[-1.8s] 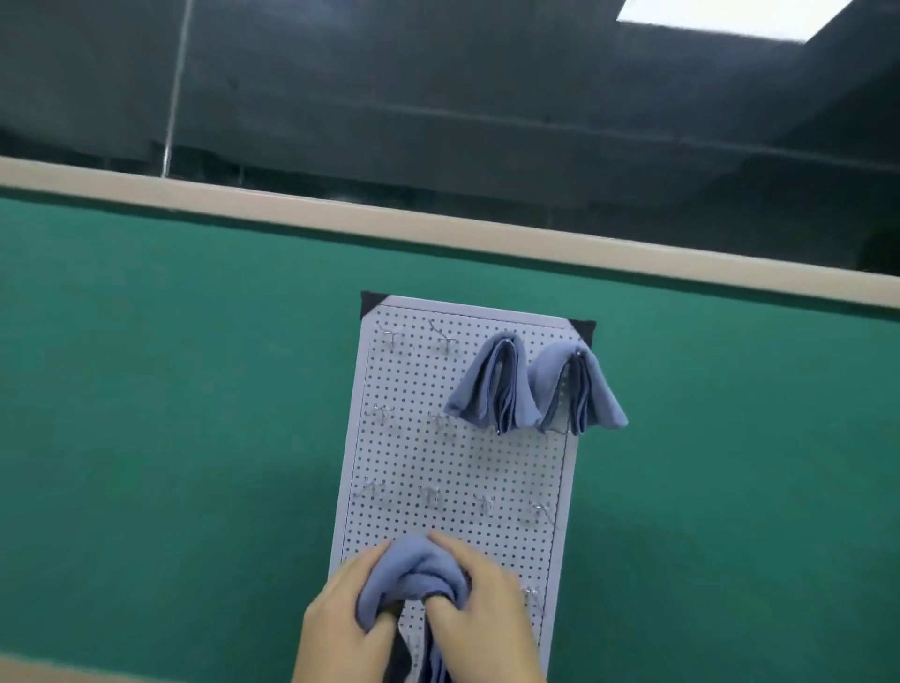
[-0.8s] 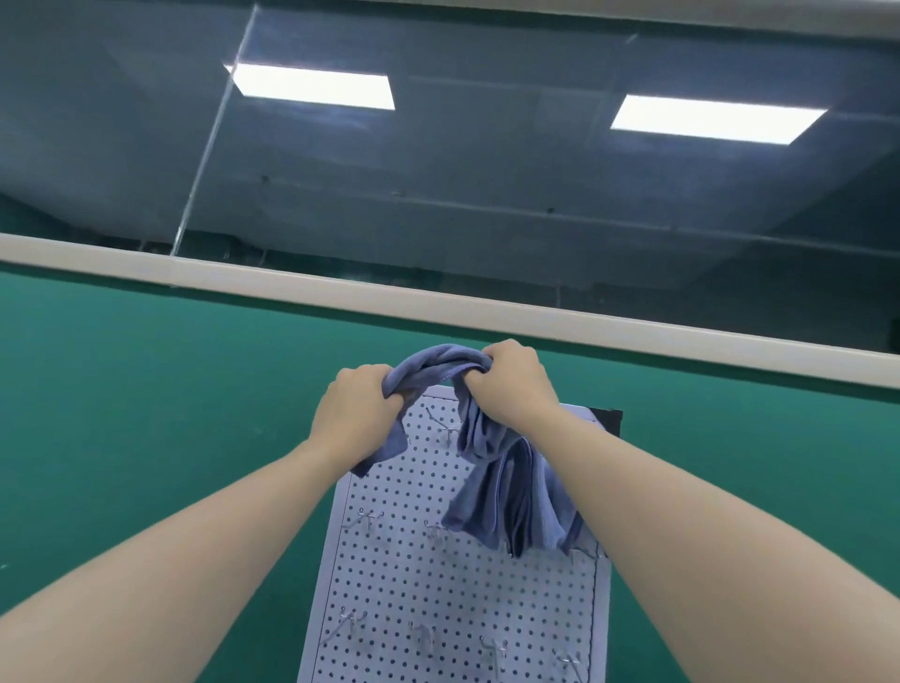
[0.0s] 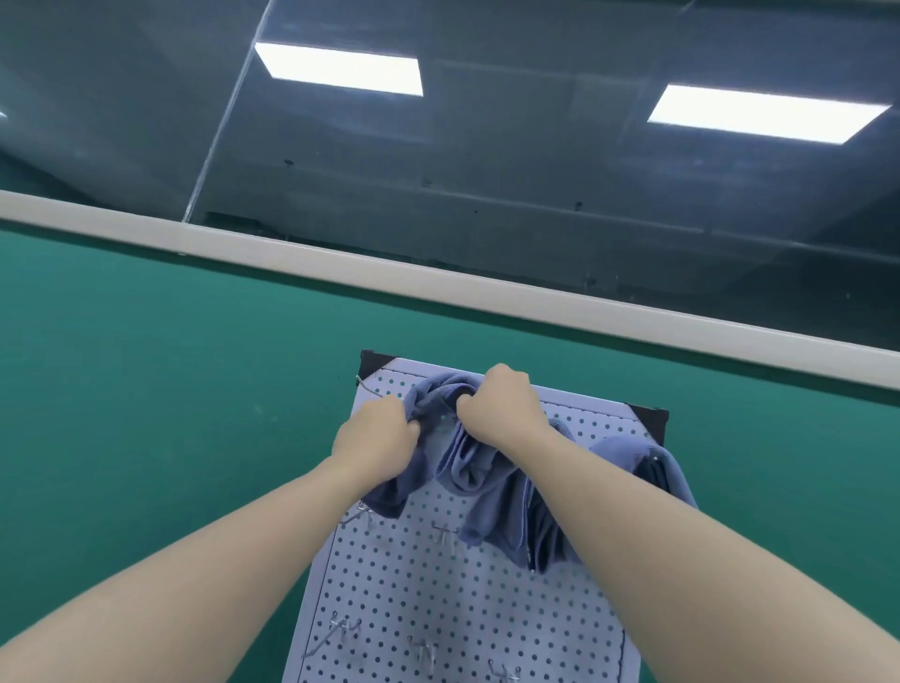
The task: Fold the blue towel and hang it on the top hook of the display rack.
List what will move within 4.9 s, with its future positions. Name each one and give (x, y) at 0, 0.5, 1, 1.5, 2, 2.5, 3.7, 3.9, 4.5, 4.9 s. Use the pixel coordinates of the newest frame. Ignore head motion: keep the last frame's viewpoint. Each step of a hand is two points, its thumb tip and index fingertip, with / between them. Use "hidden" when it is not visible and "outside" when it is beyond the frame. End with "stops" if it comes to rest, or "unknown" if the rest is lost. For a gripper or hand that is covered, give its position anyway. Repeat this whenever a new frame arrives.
blue towel: (443, 401) (450, 456) (449, 460) (427, 477) (427, 477) hidden hidden hidden hidden hidden
left hand: (408, 416)/(395, 427) (427, 466)/(417, 484) (400, 522)/(401, 525) outside outside outside outside outside outside outside
right hand: (477, 398)/(488, 403) (476, 455)/(486, 479) (469, 532)/(482, 562) outside outside outside outside outside outside outside

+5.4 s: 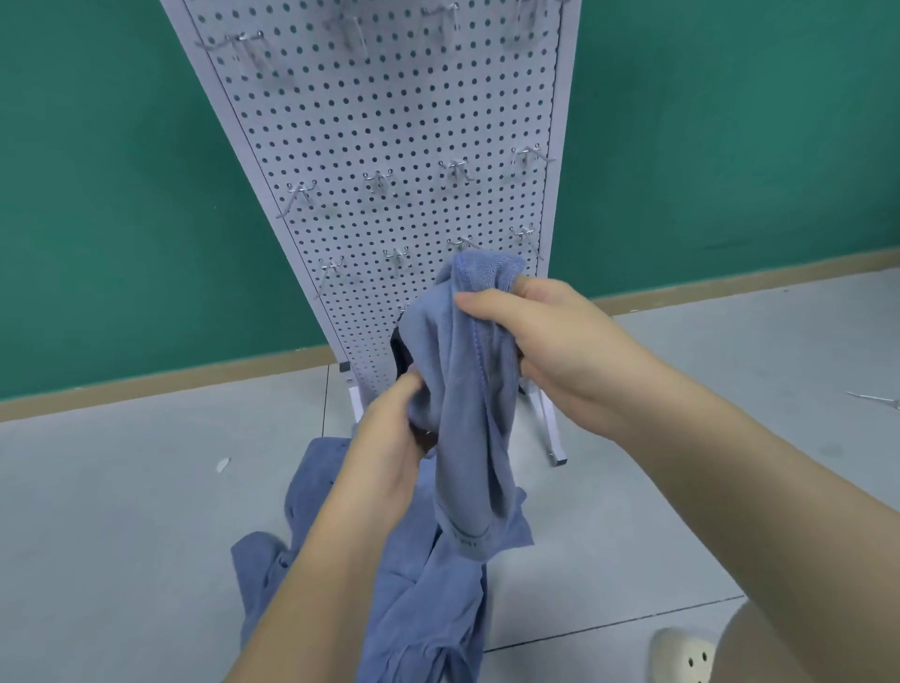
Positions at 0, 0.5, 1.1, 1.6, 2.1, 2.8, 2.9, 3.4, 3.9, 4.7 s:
blue towel with yoga fitness print: (467, 394) (430, 381) (445, 393) (491, 332) (469, 421) (504, 409) (496, 405) (468, 375) (451, 372) (455, 385)
left hand: (435, 373)/(458, 376) (373, 325)/(381, 364) (395, 330)/(403, 308) (474, 369)/(460, 408) (403, 320)/(412, 364) (471, 351)/(493, 348) (461, 343)/(485, 343) (361, 313)/(394, 312) (341, 312)/(373, 310) (342, 313)/(366, 321)
right hand: (458, 300)/(449, 307) (442, 328)/(429, 331) (427, 349)/(426, 334) (476, 291)/(472, 290) (448, 348)/(443, 342) (457, 323)/(456, 327) (461, 321)/(458, 331) (498, 280)/(500, 285) (519, 289)/(517, 300) (534, 291)/(506, 275)

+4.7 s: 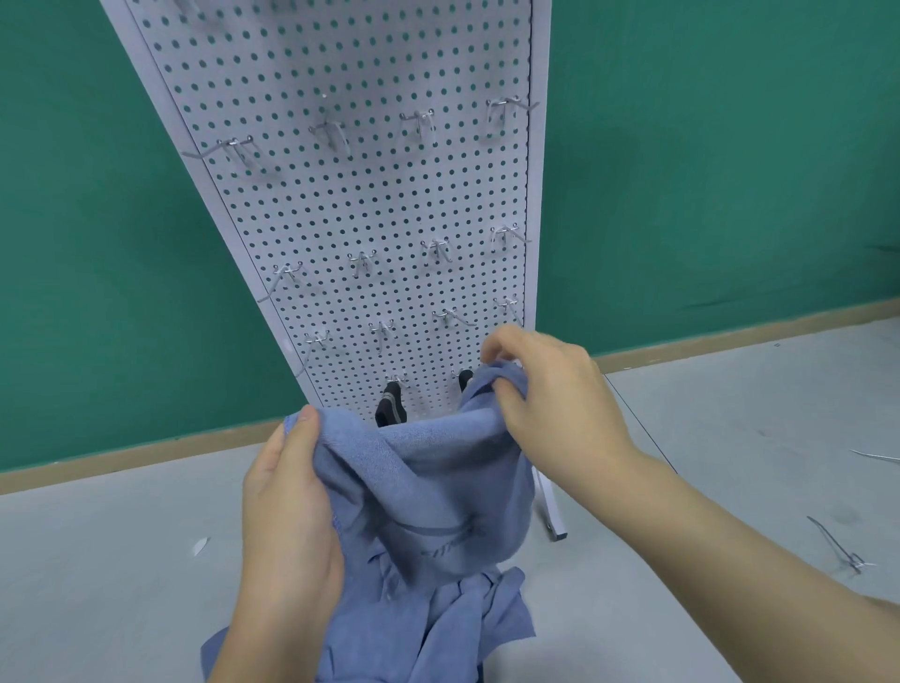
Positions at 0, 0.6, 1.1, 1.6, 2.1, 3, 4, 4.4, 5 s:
blue towel with yoga fitness print: (429, 482) (459, 510) (421, 454) (422, 469) (426, 461) (426, 476) (440, 502) (445, 512) (433, 507)
left hand: (313, 405)/(337, 413) (364, 449)/(393, 441) (275, 403)/(298, 418) (271, 449)/(289, 418) (297, 421)/(322, 421) (306, 408)/(340, 427) (339, 419)/(362, 447) (340, 417)/(357, 455) (316, 437)/(345, 426)
right hand: (511, 376)/(482, 360) (508, 394)/(505, 406) (559, 323)/(541, 328) (536, 324)/(531, 348) (545, 341)/(532, 353) (525, 347)/(571, 378) (514, 356)/(544, 388) (518, 372)/(524, 392) (543, 369)/(526, 385)

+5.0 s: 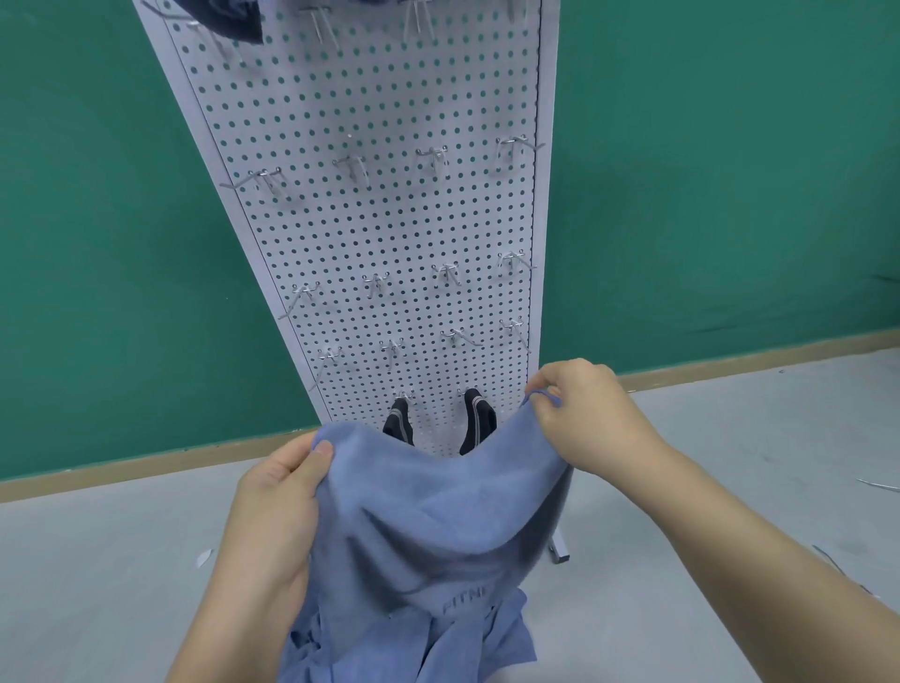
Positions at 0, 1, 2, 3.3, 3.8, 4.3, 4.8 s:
blue towel with yoga fitness print: (439, 518) (455, 503) (447, 497) (476, 481) (499, 465) (497, 441) (490, 446)
left hand: (330, 447)/(358, 437) (265, 444)/(279, 444) (271, 412)/(296, 444) (389, 468)/(383, 421) (359, 429)/(373, 456) (378, 418)/(388, 409) (365, 428)/(368, 429)
right hand: (546, 389)/(529, 403) (524, 373)/(515, 407) (530, 374)/(521, 390) (566, 362)/(553, 358) (599, 343)/(584, 351) (606, 316)/(634, 357) (606, 329)/(594, 338)

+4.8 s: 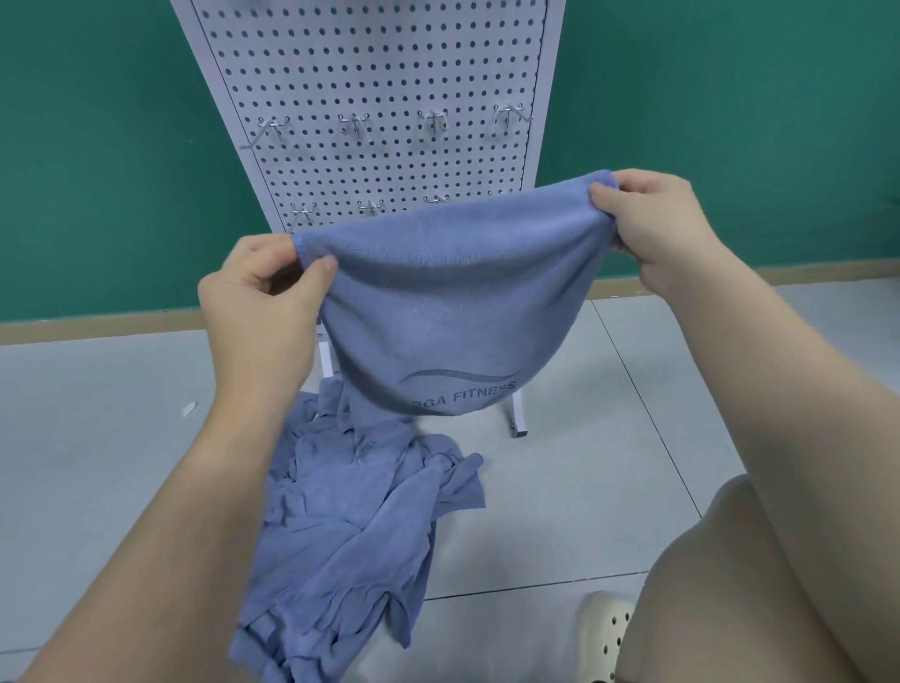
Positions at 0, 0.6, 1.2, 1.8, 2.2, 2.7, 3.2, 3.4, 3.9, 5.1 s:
blue towel with yoga fitness print: (457, 299) (437, 290) (432, 314) (416, 287) (422, 366) (433, 397) (438, 389) (438, 392) (439, 374) (393, 357)
left hand: (326, 259)/(329, 257) (291, 252)/(300, 256) (284, 266)/(296, 248) (253, 247)/(235, 231) (307, 308)/(310, 321) (411, 303)/(418, 310) (416, 298)/(435, 275) (409, 294)/(442, 275) (440, 299)/(407, 324) (276, 235)/(318, 261)
right hand: (595, 193)/(581, 204) (580, 189)/(564, 190) (568, 191)/(594, 210) (561, 186)/(550, 183) (513, 279)/(525, 273) (418, 310)/(453, 339) (424, 276)/(428, 316) (417, 266)/(419, 312) (411, 268)/(436, 308) (394, 241)/(385, 263)

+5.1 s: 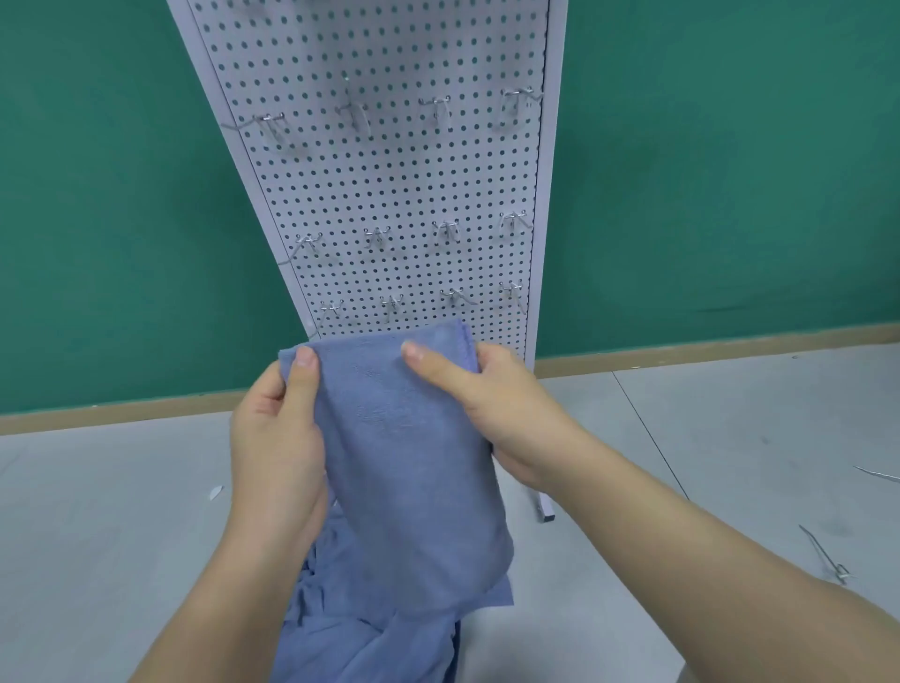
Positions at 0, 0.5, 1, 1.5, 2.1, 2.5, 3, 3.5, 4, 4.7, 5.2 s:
blue towel with yoga fitness print: (408, 458) (407, 444) (402, 437) (415, 409) (415, 449) (452, 455) (481, 405) (540, 342) (434, 394) (366, 488) (449, 438)
left hand: (305, 349)/(341, 367) (368, 389)/(334, 412) (383, 387)/(388, 393) (374, 383)/(403, 342) (401, 376)/(400, 354) (458, 404)/(459, 397) (497, 458)/(502, 450) (470, 434)/(452, 446) (419, 399)/(426, 376) (380, 391)/(403, 395) (472, 445)/(438, 367)
right hand: (408, 352)/(400, 368) (401, 381)/(424, 423) (396, 381)/(418, 421) (418, 355)/(431, 396) (419, 337)/(404, 361) (399, 359)/(399, 373) (487, 273)/(457, 292) (614, 211)/(594, 231) (411, 354)/(411, 369) (420, 392)/(380, 360) (501, 430)/(501, 428)

